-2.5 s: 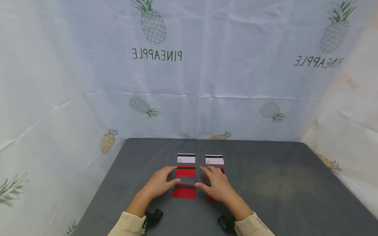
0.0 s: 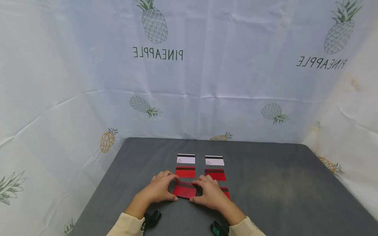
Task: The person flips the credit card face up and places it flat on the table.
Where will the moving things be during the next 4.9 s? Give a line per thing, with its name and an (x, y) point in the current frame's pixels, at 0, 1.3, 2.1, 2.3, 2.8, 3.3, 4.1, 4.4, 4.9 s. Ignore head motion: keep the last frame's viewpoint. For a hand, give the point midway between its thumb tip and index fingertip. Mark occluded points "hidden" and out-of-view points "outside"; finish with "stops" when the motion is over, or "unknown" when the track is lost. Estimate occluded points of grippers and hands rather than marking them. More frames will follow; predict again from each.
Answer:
red VIP card: (185, 190) (192, 187) (190, 184) (189, 184) (190, 184) (186, 184) (183, 190) stops
left hand: (177, 192) (189, 189) (191, 192) (191, 193) (190, 195) (182, 190) (179, 194) stops
right hand: (190, 194) (188, 189) (188, 188) (188, 188) (187, 187) (189, 184) (190, 189) stops

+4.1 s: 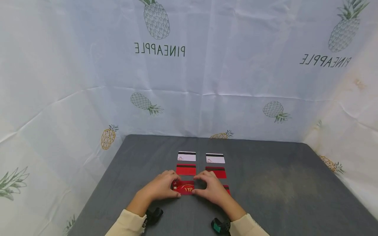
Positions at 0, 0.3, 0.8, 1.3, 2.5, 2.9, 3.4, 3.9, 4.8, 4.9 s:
left hand: (180, 192) (178, 192) (179, 192) (180, 191) (211, 195) (209, 194) (209, 194) (210, 194) stops
right hand: (192, 187) (192, 189) (192, 189) (214, 187) (226, 194) stops

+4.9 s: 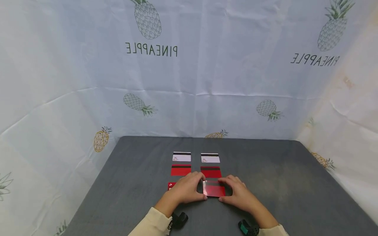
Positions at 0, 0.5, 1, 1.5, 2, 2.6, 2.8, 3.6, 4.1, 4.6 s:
left hand: (206, 191) (210, 192) (213, 193) (214, 193) (215, 192) (214, 194) (213, 194) (207, 191) (206, 194) (206, 196)
right hand: (218, 192) (216, 192) (214, 192) (212, 192) (214, 191) (219, 184) (219, 184) (219, 190) (219, 194) (219, 196)

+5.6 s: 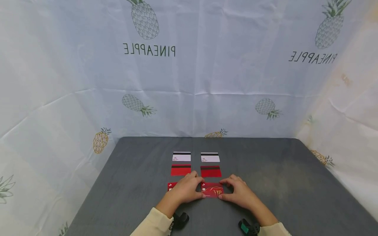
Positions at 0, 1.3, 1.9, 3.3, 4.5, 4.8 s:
left hand: (205, 193) (206, 191) (204, 172) stops
right hand: (219, 192) (220, 191) (220, 191) (217, 175) (217, 174) (213, 175)

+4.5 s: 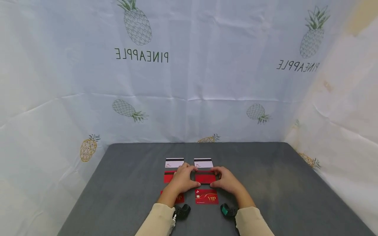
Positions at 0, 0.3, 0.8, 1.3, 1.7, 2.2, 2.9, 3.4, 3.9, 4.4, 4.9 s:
red VIP card: (206, 177) (206, 177) (207, 177) (209, 175) (209, 171) (211, 172) (209, 172) (208, 171) (205, 174) (204, 177) (204, 178)
right hand: (210, 179) (207, 180) (203, 180) (205, 177) (207, 173) (210, 173) (210, 170) (213, 171) (210, 176) (210, 178) (210, 179)

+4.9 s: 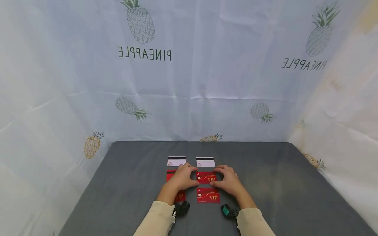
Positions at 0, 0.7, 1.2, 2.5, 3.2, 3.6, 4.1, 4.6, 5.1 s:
left hand: (199, 179) (167, 177) (169, 178) (168, 179) (168, 178) (168, 177) (172, 178) (175, 178) (176, 174)
right hand: (212, 178) (212, 178) (212, 178) (181, 175) (180, 176) (180, 175) (176, 176) (175, 177) (176, 173)

